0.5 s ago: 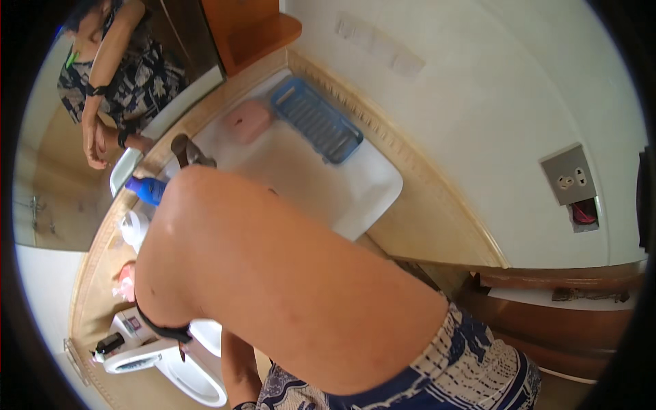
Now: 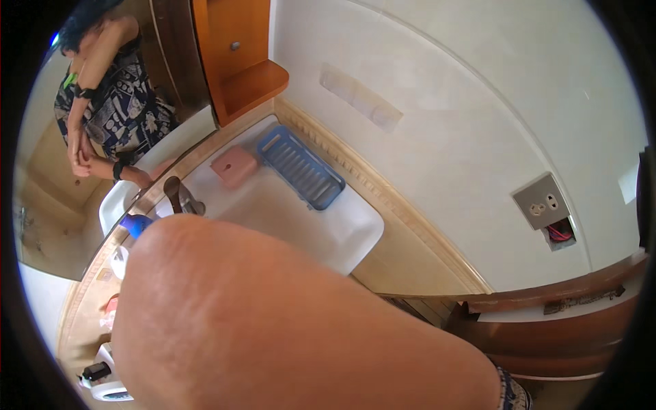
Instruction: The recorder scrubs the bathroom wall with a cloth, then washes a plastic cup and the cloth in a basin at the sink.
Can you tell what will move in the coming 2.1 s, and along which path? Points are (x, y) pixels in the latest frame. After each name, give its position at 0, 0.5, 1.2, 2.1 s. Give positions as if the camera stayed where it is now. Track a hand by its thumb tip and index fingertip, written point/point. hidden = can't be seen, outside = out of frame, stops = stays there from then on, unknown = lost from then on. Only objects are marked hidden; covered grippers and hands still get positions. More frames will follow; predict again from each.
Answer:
wet grey-brown cloth: hidden (241, 290) (208, 282) (233, 277)
left hand: (227, 296)/(221, 290) (233, 288)/(232, 284) (223, 280)/(222, 264) (223, 289)/(221, 287)
right hand: (295, 329)/(280, 310) (222, 292)/(215, 283) (204, 289)/(208, 282) (238, 262)/(239, 253)

